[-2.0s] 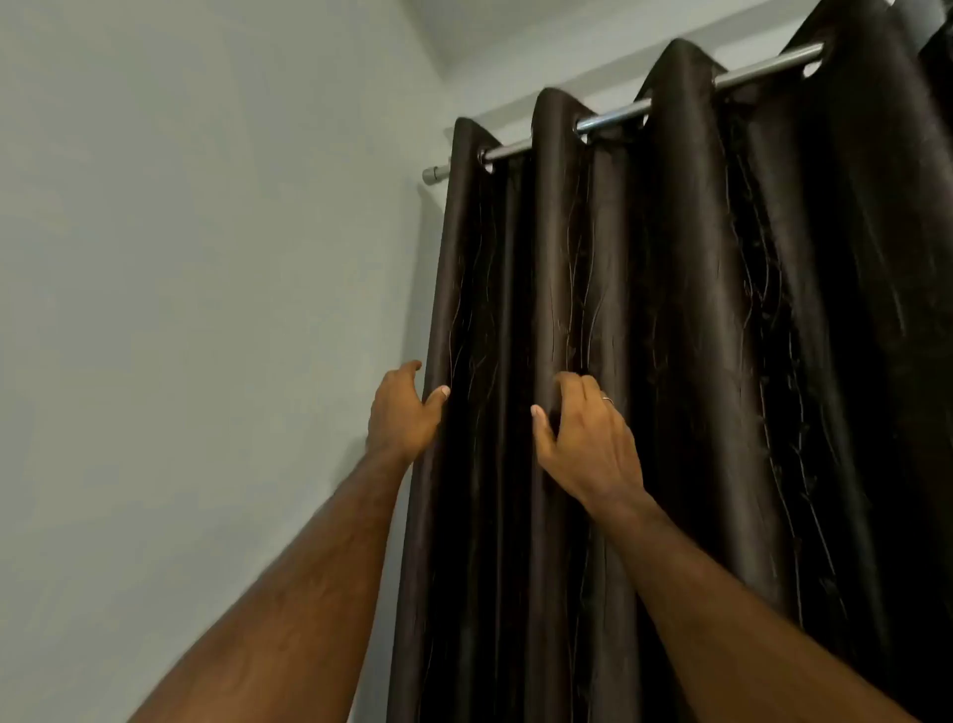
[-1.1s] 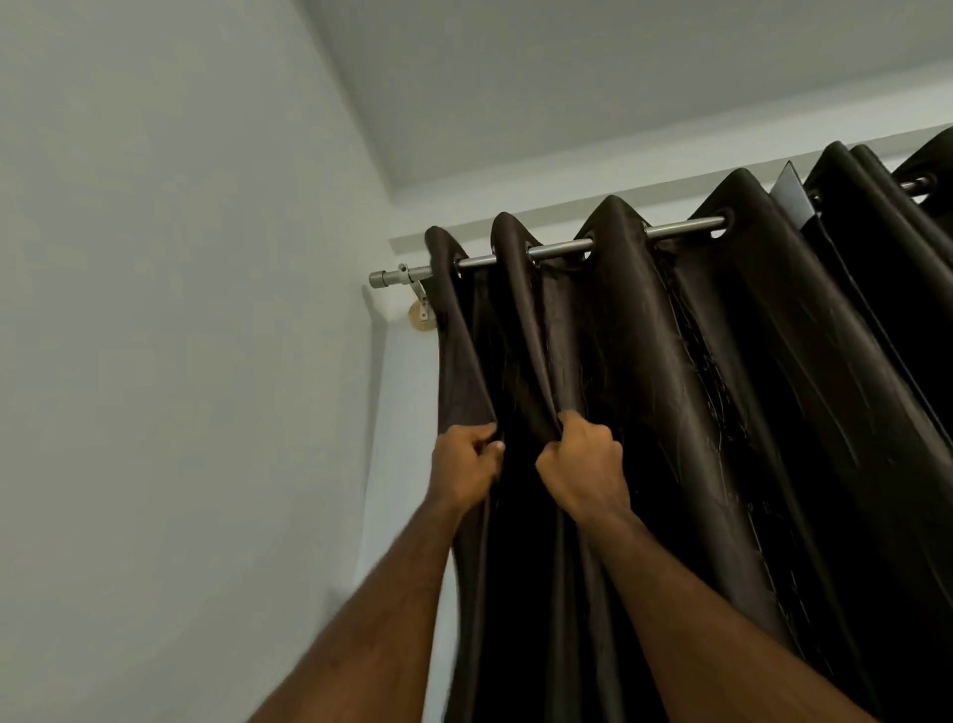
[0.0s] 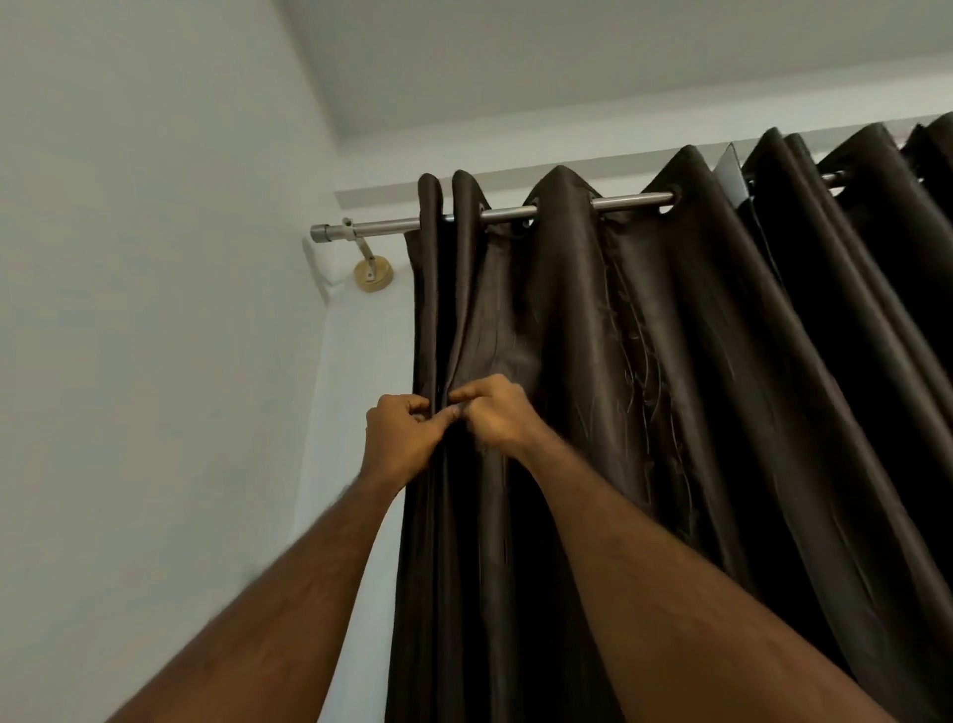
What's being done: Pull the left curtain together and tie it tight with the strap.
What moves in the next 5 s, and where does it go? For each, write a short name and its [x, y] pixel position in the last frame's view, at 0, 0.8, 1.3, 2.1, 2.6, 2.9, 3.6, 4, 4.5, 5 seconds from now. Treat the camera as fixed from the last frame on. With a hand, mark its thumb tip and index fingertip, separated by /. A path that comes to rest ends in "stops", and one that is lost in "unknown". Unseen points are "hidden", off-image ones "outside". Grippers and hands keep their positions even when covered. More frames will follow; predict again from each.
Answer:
dark brown curtain: [596, 432] [560, 414] [521, 436] [506, 431] [458, 446] [461, 476] [433, 722] outside outside outside
left hand: [456, 406]/[438, 433] [448, 418]/[450, 399] [489, 421]/[479, 429] [464, 426]/[452, 396] [457, 426]/[454, 400] [461, 451]/[466, 441] outside outside outside outside
right hand: [471, 412]/[447, 409] [492, 384]/[483, 359] [478, 391]/[461, 361] [538, 395]/[534, 367] [467, 394]/[460, 389] [467, 436]/[464, 421] outside/[448, 698] outside outside outside

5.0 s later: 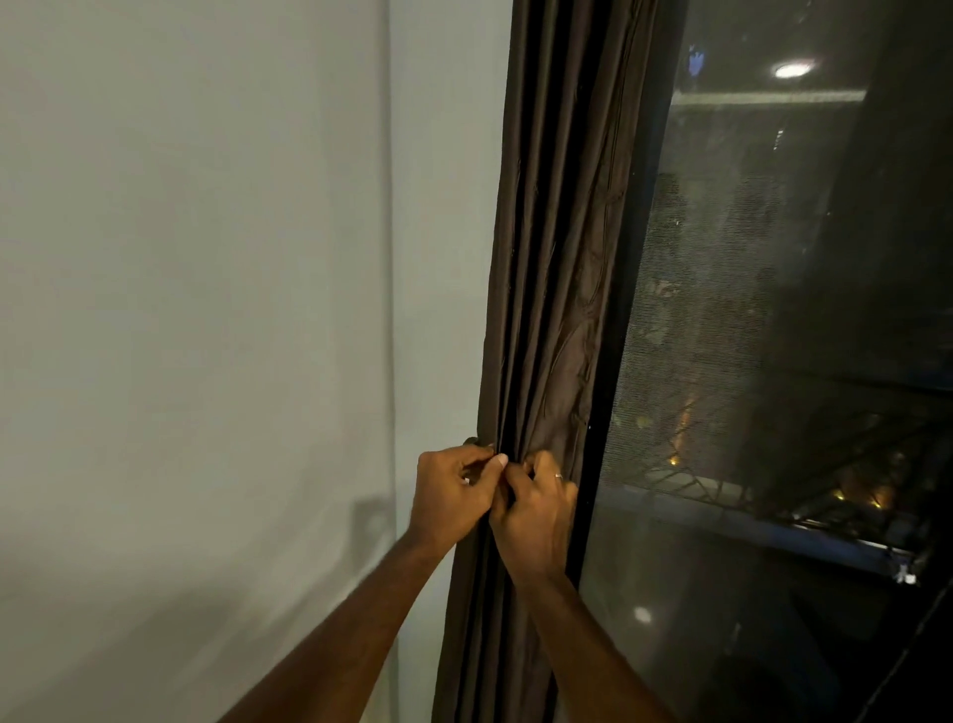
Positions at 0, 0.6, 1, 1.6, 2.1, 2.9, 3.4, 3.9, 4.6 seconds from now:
dark brown curtain: [539, 358] [532, 361] [538, 369] [542, 379] [531, 382] [518, 383] stops
left hand: [503, 454]/[502, 452] [482, 443]/[485, 465] [489, 446]/[488, 476] [496, 448]/[493, 469] [488, 450]/[482, 474] [505, 458]/[506, 471] [493, 480]/[498, 479] [503, 447]/[501, 447] [476, 445]/[480, 450]
right hand: [501, 479]/[504, 478] [504, 471]/[528, 460] [515, 484]/[511, 490] [494, 492]/[485, 484] [547, 484]/[552, 497] [476, 507]/[487, 482] [486, 439]/[502, 447] [493, 474]/[489, 469] [541, 459]/[553, 448]

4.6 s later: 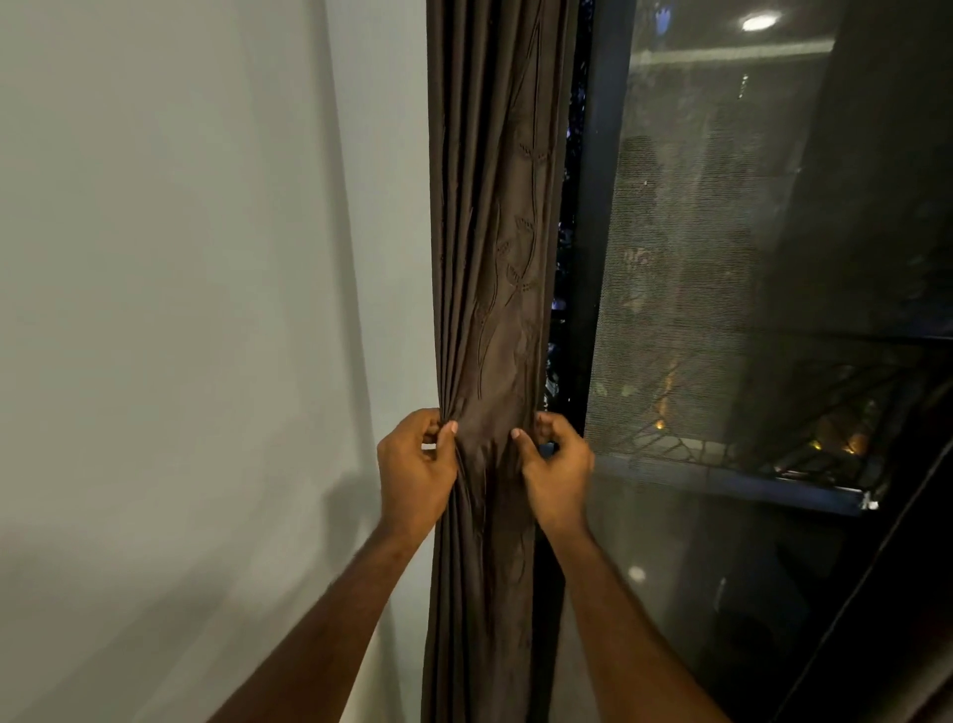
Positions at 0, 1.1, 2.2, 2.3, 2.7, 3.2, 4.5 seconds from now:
dark brown curtain: [491, 358] [498, 353] [482, 350] [478, 348] [468, 352] stops
left hand: [447, 421]/[452, 426] [456, 426]/[460, 421] [468, 432]/[472, 426] [470, 435]/[466, 434] [443, 436]/[442, 435] [435, 439]/[433, 432] [438, 428]/[438, 435]
right hand: [516, 431]/[528, 419] [528, 439]/[551, 410] [464, 465]/[459, 451] [462, 476]/[450, 455] [491, 448]/[503, 417] [507, 456]/[508, 460] [505, 452]/[529, 419]

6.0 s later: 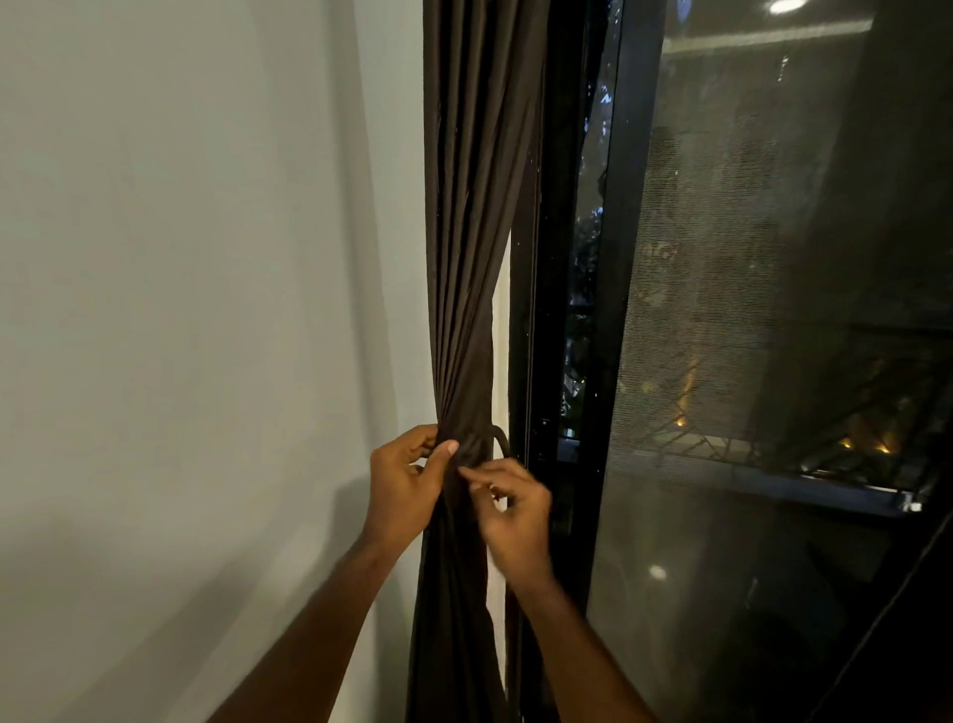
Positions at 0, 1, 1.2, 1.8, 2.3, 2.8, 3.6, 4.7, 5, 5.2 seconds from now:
dark brown curtain: [465, 358] [472, 361] [468, 358] [478, 364] [486, 356] [488, 353] [475, 375] [484, 386] [471, 394] [478, 396]
brown fabric tie strap: [500, 440] [489, 458] [487, 462] [487, 474] [456, 433] [491, 461] [463, 471] [465, 494] [479, 480] [486, 482]
left hand: [453, 440]/[458, 429] [462, 461]/[466, 447] [476, 462]/[476, 455] [472, 477]/[470, 482] [488, 479]/[492, 467] [485, 469]/[491, 456] [457, 484]/[444, 464] [454, 473]/[457, 479] [490, 482]/[485, 490] [478, 479]/[484, 498]
right hand: [476, 480]/[463, 462] [480, 466]/[472, 451] [487, 476]/[497, 454] [502, 474]/[515, 441] [502, 446]/[477, 435] [490, 436]/[464, 428] [472, 475]/[469, 500] [474, 477]/[455, 497] [464, 500]/[449, 497] [454, 525]/[454, 521]

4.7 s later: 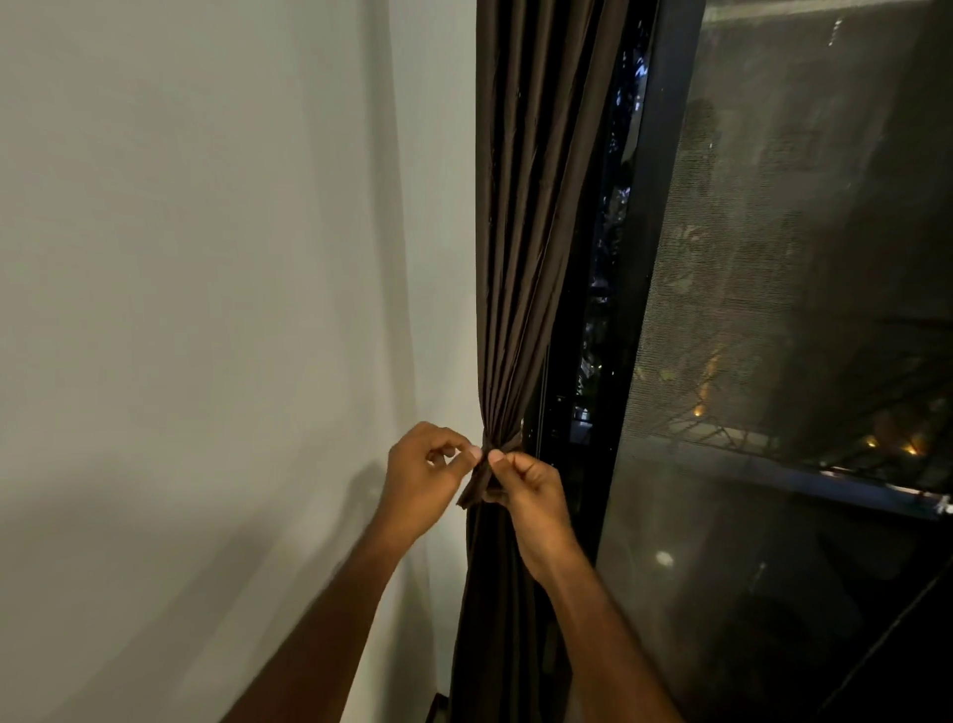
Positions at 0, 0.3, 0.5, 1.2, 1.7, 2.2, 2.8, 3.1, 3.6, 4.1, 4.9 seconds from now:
dark brown curtain: [511, 358] [498, 365] [504, 368] [502, 370] [495, 371] [515, 376] outside stops
brown fabric tie strap: [484, 467] [498, 454] [505, 455] [496, 441] [484, 444] [521, 449] [511, 454] [501, 448] [509, 438] [509, 435] [534, 413]
left hand: [472, 447]/[475, 453] [508, 457]/[503, 464] [497, 454]/[501, 473] [484, 452]/[486, 468] [482, 454]/[479, 460] [520, 456]/[514, 444] [499, 435]/[501, 451] [505, 439]/[503, 449] [503, 450]/[509, 430] [480, 378]/[489, 401] [548, 446]/[523, 478]
right hand: [492, 451]/[473, 470] [482, 473]/[467, 470] [471, 498]/[471, 493] [502, 469]/[515, 436] [497, 463]/[490, 442] [521, 466]/[505, 465] [483, 477]/[508, 482] [493, 467]/[499, 490] [511, 450]/[508, 463] [516, 456]/[525, 493] [557, 456]/[577, 475]

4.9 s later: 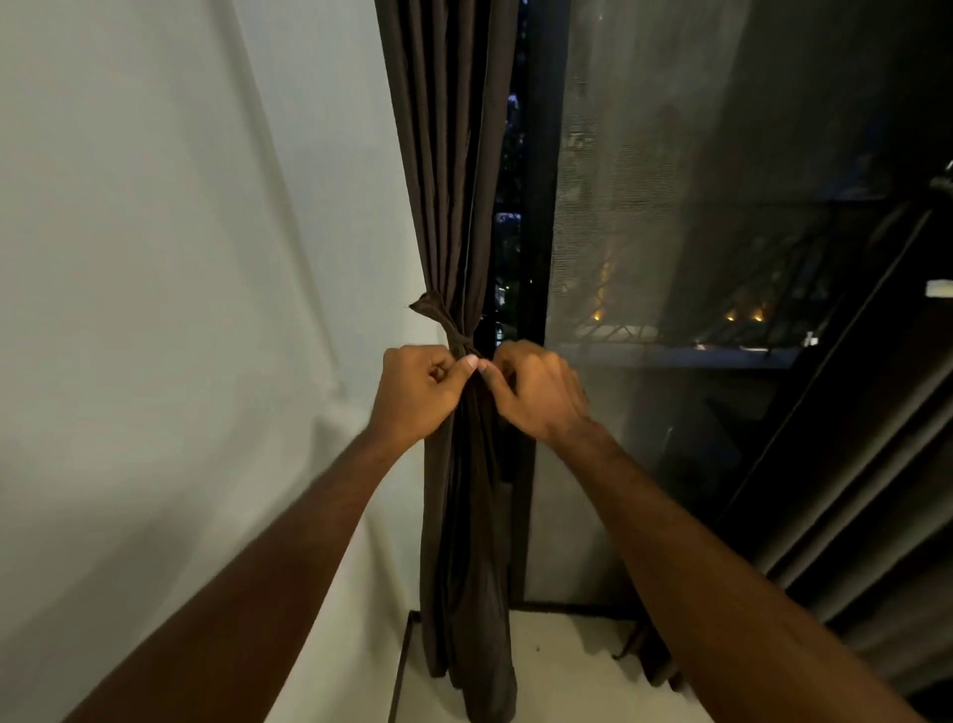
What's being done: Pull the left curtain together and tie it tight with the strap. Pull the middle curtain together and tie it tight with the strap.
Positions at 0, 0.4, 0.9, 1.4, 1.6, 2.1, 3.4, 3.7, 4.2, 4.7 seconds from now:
dark brown curtain: [841, 462] [841, 462] [841, 462] [841, 462] [841, 462] hidden outside outside outside hidden
left hand: [472, 354]/[453, 390] [631, 244]/[595, 277] outside/[942, 64] unknown
right hand: [483, 364]/[504, 378] [676, 297]/[686, 298] outside unknown

